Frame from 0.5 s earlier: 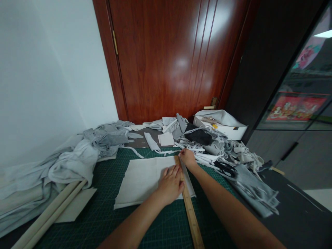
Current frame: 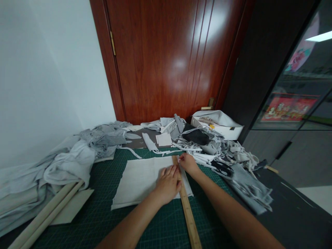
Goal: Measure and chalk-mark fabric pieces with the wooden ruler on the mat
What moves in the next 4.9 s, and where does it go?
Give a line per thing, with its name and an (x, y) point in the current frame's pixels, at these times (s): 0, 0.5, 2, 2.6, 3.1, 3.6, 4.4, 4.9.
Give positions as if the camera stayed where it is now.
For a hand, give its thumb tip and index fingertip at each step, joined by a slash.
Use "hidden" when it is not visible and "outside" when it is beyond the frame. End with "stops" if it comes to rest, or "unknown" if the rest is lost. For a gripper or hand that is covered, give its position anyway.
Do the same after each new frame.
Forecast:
pink tailor's chalk: (179, 160) (181, 169) (181, 158) (178, 157) (181, 171) (184, 183) (192, 190) (180, 160)
right hand: (180, 160)/(179, 160) (183, 169)/(181, 169) (182, 159)/(181, 158) (179, 157)/(178, 156) (184, 171)/(182, 171) (187, 182)/(185, 183) (194, 189)/(191, 189) (182, 160)/(180, 160)

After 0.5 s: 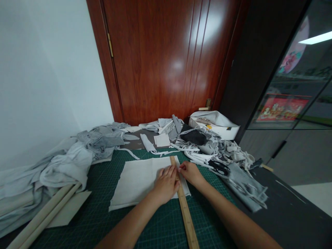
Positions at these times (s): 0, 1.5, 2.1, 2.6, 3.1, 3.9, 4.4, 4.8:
pink tailor's chalk: (178, 169) (179, 159) (176, 158) (179, 171) (182, 183) (189, 189) (178, 160) (176, 157)
right hand: (181, 170)/(179, 170) (180, 159)/(178, 159) (177, 157)/(176, 157) (182, 171)/(180, 172) (184, 182)/(183, 183) (191, 189)/(188, 189) (179, 160)/(177, 160) (178, 156)/(176, 156)

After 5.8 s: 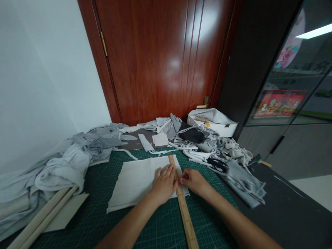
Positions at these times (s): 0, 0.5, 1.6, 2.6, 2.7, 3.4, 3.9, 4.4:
wooden ruler: (182, 201) (182, 201) (154, 204) (172, 203) (168, 204) (162, 206) (161, 206) (164, 207)
off-white rectangular fabric piece: (148, 181) (148, 181) (149, 180) (173, 176) stops
pink tailor's chalk: (181, 181) (187, 188) hidden hidden hidden hidden (161, 166) (162, 166)
left hand: (178, 180)/(176, 168) (178, 180)/(176, 168) (155, 191)/(157, 177) (169, 190)/(168, 177) (164, 191)/(164, 178) (159, 197)/(160, 179) (157, 198)/(160, 181) (164, 198)/(160, 179)
right hand: (184, 180)/(182, 180) (188, 187)/(187, 187) (182, 180)/(178, 170) (204, 171)/(198, 164) (204, 171)/(198, 163) (205, 169)/(200, 162) (164, 171)/(159, 164) (164, 171)/(160, 163)

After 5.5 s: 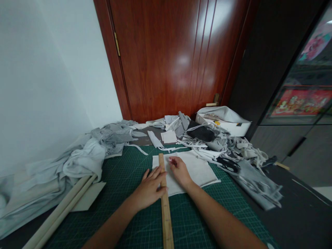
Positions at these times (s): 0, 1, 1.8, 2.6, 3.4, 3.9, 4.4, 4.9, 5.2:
pink tailor's chalk: (170, 160) (168, 162) (162, 156) (162, 156) (162, 156) (162, 156) (162, 158) (163, 162) (163, 167)
left hand: (165, 189)/(168, 174) (164, 181)/(165, 170) (159, 179)/(161, 168) (159, 180)/(160, 168) (164, 185)/(162, 168) (161, 181)/(161, 168) stops
right hand: (173, 165)/(168, 159) (170, 164)/(166, 163) (163, 155)/(162, 156) (163, 155)/(162, 155) (163, 156)/(163, 155) (164, 155)/(163, 155) (163, 158)/(163, 158) (164, 163)/(163, 162) (164, 166)/(163, 166)

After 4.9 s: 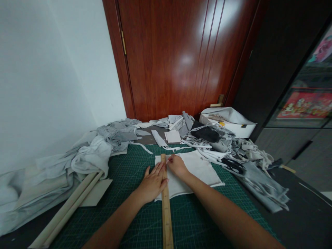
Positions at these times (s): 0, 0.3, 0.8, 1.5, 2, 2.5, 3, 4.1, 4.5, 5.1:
pink tailor's chalk: (168, 161) (168, 165) (169, 177) (173, 201) (174, 167) (168, 155) (167, 155) (169, 177) (171, 190) (191, 214)
right hand: (169, 162)/(168, 161) (169, 165)/(168, 165) (170, 177)/(169, 177) (174, 199)/(172, 197) (174, 167)/(174, 167) (169, 155)/(168, 156) (168, 155)/(168, 154) (171, 177)/(170, 176) (174, 190)/(170, 189) (189, 204)/(187, 206)

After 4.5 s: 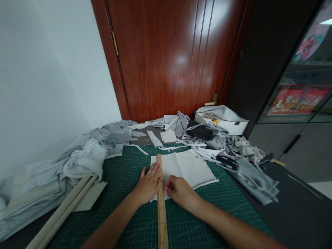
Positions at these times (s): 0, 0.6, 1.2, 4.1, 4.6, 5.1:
wooden ruler: (161, 201) (161, 199) (155, 196) stops
off-white rectangular fabric piece: (182, 172) (182, 172) (181, 171) (217, 164) stops
pink tailor's chalk: (166, 190) (186, 213) (186, 216) stops
left hand: (160, 178)/(162, 167) (160, 178)/(164, 166) (151, 174)/(153, 166) (89, 162)/(89, 157) (107, 148)/(108, 136) (118, 141)/(121, 140)
right hand: (169, 190)/(166, 189) (184, 203)/(182, 205) (204, 163)/(205, 162) unknown

